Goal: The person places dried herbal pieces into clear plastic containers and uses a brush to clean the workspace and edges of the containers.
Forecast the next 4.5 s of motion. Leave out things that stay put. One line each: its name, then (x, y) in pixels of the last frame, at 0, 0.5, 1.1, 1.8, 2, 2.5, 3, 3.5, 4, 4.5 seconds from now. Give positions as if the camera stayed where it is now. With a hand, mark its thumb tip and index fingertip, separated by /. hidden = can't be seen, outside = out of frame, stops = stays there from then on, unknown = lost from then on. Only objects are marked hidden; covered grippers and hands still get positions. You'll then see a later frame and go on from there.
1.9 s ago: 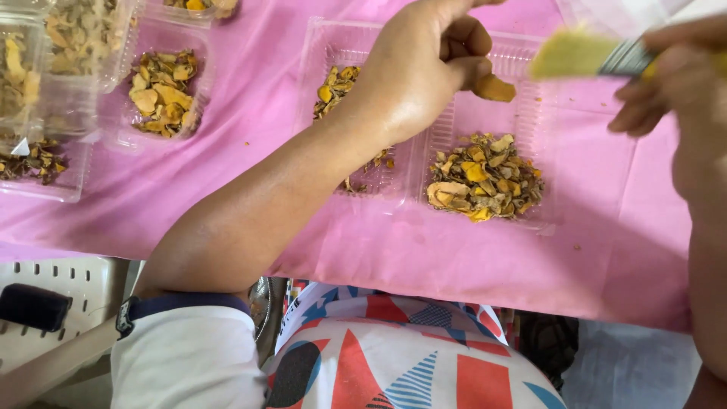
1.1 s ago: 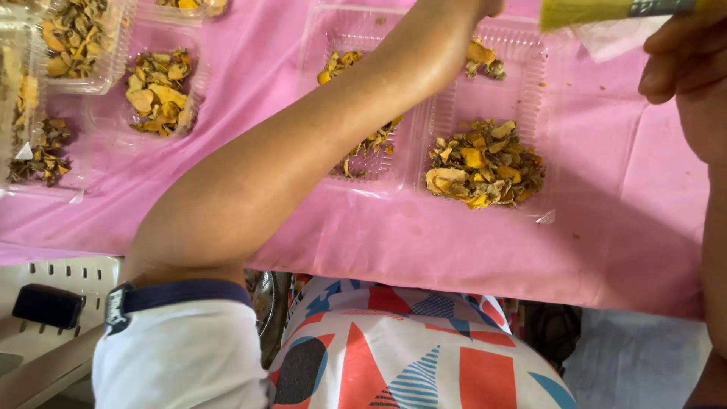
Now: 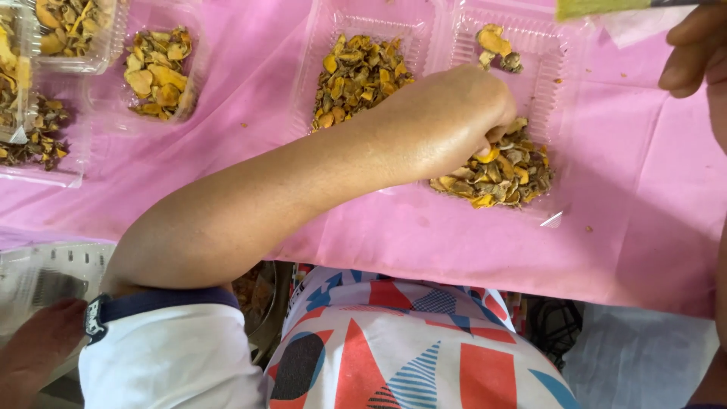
yellow-handled paintbrush: (647, 2) (611, 103) (645, 46) (650, 22) (641, 25) (638, 26) (650, 22) (623, 82) (649, 55) (632, 52)
small round orange turmeric slice: (487, 155) (502, 83) (516, 62) (493, 61) stops
left hand: (455, 142)/(460, 149) (501, 87)/(497, 84) (507, 70)/(509, 68) (460, 106)/(472, 108) (444, 133)/(465, 148) (451, 136)/(472, 146) (466, 131)/(485, 135) (521, 61)/(516, 51) (519, 61)/(513, 46) (523, 51)/(515, 39)
right hand: outside/(676, 38) (658, 106)/(628, 84) (697, 59)/(652, 32) (709, 10)/(670, 2) (695, 14)/(663, 4) (687, 15)/(658, 9) (704, 13)/(668, 1) (673, 72)/(639, 51) (689, 83)/(655, 52) (659, 82)/(652, 36)

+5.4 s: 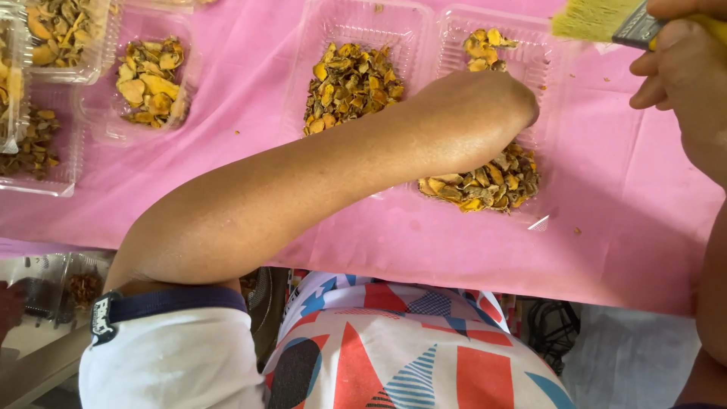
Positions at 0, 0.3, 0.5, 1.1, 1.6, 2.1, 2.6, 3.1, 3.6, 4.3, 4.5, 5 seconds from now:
yellow-handled paintbrush: (636, 25) (626, 33) (628, 34) (656, 27) (568, 109) (636, 28) (628, 32) (616, 36) (612, 35) (607, 34) (604, 37) (614, 62)
small brownish turmeric chip: hidden hidden hidden (491, 128) (480, 108) (485, 41) hidden hidden hidden hidden hidden hidden
left hand: (462, 128)/(479, 141) (504, 173)/(482, 162) (500, 193)/(483, 170) (475, 131)/(491, 141) (472, 118)/(491, 78) (471, 45)/(503, 20) (483, 73)/(470, 66) (448, 145)/(463, 149) (456, 147)/(475, 147) (454, 191)/(468, 185) (459, 193)/(469, 188) (480, 108)/(479, 114)
right hand: (679, 32)/(659, 12) (668, 47)/(648, 19) (669, 47)/(648, 23) (704, 36)/(656, 73) (612, 131)/(580, 92) (659, 44)/(643, 15) (662, 44)/(639, 16) (652, 44)/(629, 22) (645, 46)/(625, 21) (645, 46)/(620, 22) (642, 48)/(616, 28) (649, 80)/(626, 51)

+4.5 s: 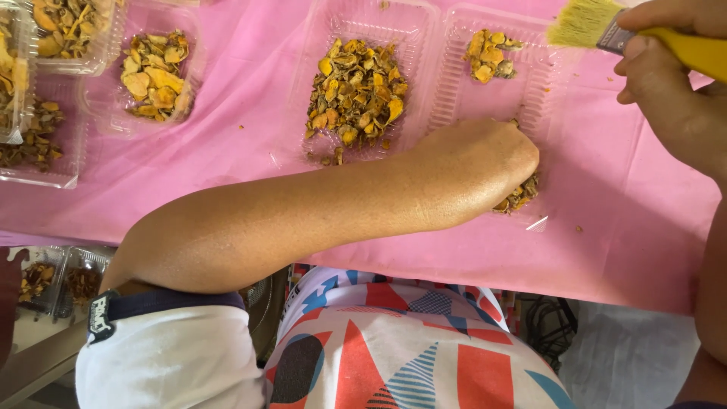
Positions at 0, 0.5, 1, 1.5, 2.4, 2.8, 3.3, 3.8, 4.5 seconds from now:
yellow-handled paintbrush: (615, 32) (626, 56) (581, 67) (647, 16) (634, 21) (563, 119) (567, 103) (590, 66) (575, 70)
small golden turmeric chip: hidden (508, 96) (491, 71) hidden hidden hidden hidden hidden hidden
left hand: (465, 187)/(477, 181) (489, 101)/(488, 107) (499, 66)/(500, 57) (489, 32)/(504, 42) (460, 126)/(464, 128) (479, 102)/(493, 106) (483, 67)/(487, 64) (442, 111)/(453, 125) (417, 179)/(433, 195)
right hand: (653, 42)/(626, 22) (661, 73)/(638, 44) (613, 73)/(589, 61) (670, 30)/(652, 7) (656, 34)/(640, 8) (600, 124)/(570, 103) (606, 118)/(573, 86) (615, 61)/(588, 56) (592, 70)/(570, 67)

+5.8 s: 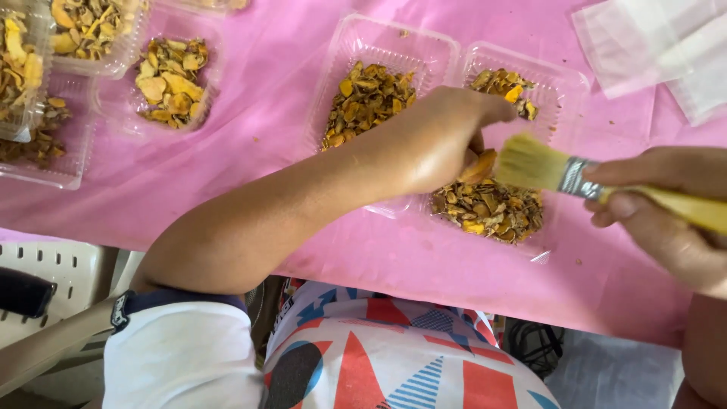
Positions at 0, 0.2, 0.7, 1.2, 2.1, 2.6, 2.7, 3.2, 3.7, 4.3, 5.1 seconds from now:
yellow-handled paintbrush: (583, 178) (567, 161) (563, 151) (660, 92) (585, 132) (642, 73) (642, 77) (553, 145) stops
large pale dried turmeric slice: (478, 167) (483, 154) (500, 124) (513, 128) (541, 83) (532, 99) stops
left hand: (482, 155)/(513, 136) (482, 152)/(518, 87) (503, 125)/(513, 54) (499, 127)/(521, 44) (528, 84)/(540, 96) (547, 84)/(541, 89) (530, 98)/(525, 99) (446, 179)/(455, 189) (476, 206)/(474, 223) (461, 206)/(466, 223) (491, 229)/(485, 235)
right hand: (620, 195)/(592, 170) (586, 186)/(565, 163) (590, 173)/(568, 154) (668, 136)/(656, 116) (624, 136)/(598, 109) (678, 80)/(661, 65) (674, 88)/(656, 72) (574, 143)/(549, 137) stops

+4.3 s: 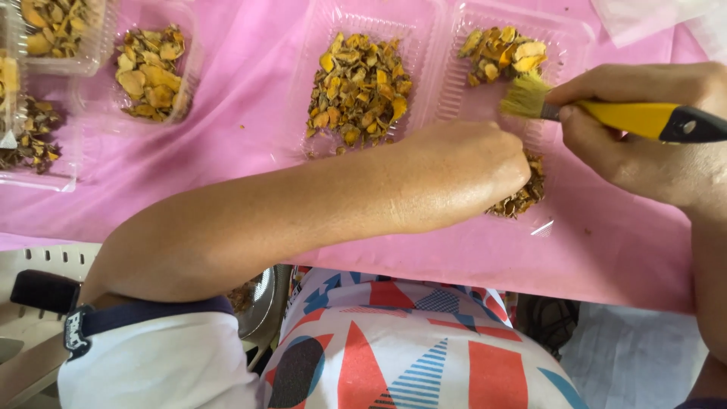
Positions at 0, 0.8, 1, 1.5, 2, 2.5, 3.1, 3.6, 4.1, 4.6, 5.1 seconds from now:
yellow-handled paintbrush: (553, 105) (550, 105) (551, 105) (550, 102) (549, 103) (553, 100) (560, 96) (642, 38) (717, 28) (676, 14) (561, 100)
long bright yellow turmeric slice: hidden hidden hidden (478, 196) hidden hidden hidden (510, 102) (524, 60) (506, 55) (496, 42)
left hand: (460, 180)/(465, 199) (491, 202)/(485, 209) (497, 235)/(482, 255) (484, 248)/(474, 261) (470, 181)/(464, 200) (467, 171)/(470, 188) (452, 163)/(461, 177) (496, 113)/(504, 104) (506, 77)/(512, 64) (473, 49)/(470, 61) (444, 160)/(451, 178)
right hand: (577, 103)/(551, 99) (572, 103)/(548, 96) (572, 103)/(547, 96) (571, 103)/(549, 96) (571, 104)/(547, 96) (576, 101)/(550, 91) (584, 95)/(561, 88) (664, 54)/(640, 56) outside/(703, 22) outside (592, 94)/(561, 90)

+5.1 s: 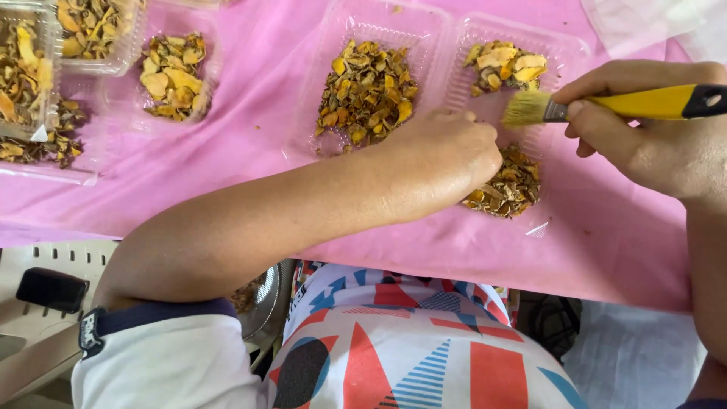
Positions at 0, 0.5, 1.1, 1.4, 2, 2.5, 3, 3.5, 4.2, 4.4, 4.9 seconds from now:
yellow-handled paintbrush: (557, 109) (555, 106) (551, 168) (569, 140) (619, 38) (612, 48) (605, 54) (606, 68) (561, 145) (590, 112) (584, 107)
small dark dried herb chip: hidden hidden hidden hidden hidden hidden hidden hidden (477, 109) (481, 95) (500, 86)
left hand: (447, 165)/(452, 182) (439, 157)/(456, 170) (468, 147)/(482, 143) (462, 110)/(468, 98) (487, 40)/(469, 18) (479, 143)/(476, 158) (485, 198)/(483, 204) (459, 152)/(460, 152) (476, 126)/(480, 118) (479, 102)/(475, 97) (501, 92)/(504, 83)
right hand: (585, 103)/(557, 100) (579, 103)/(554, 97) (578, 161)/(577, 192) (621, 148)/(582, 133) (631, 61)/(618, 35) (628, 68)/(616, 43) (623, 71)/(610, 48) (635, 89)/(613, 59) (584, 145)/(578, 170) (627, 131)/(603, 100) (611, 125)/(586, 101)

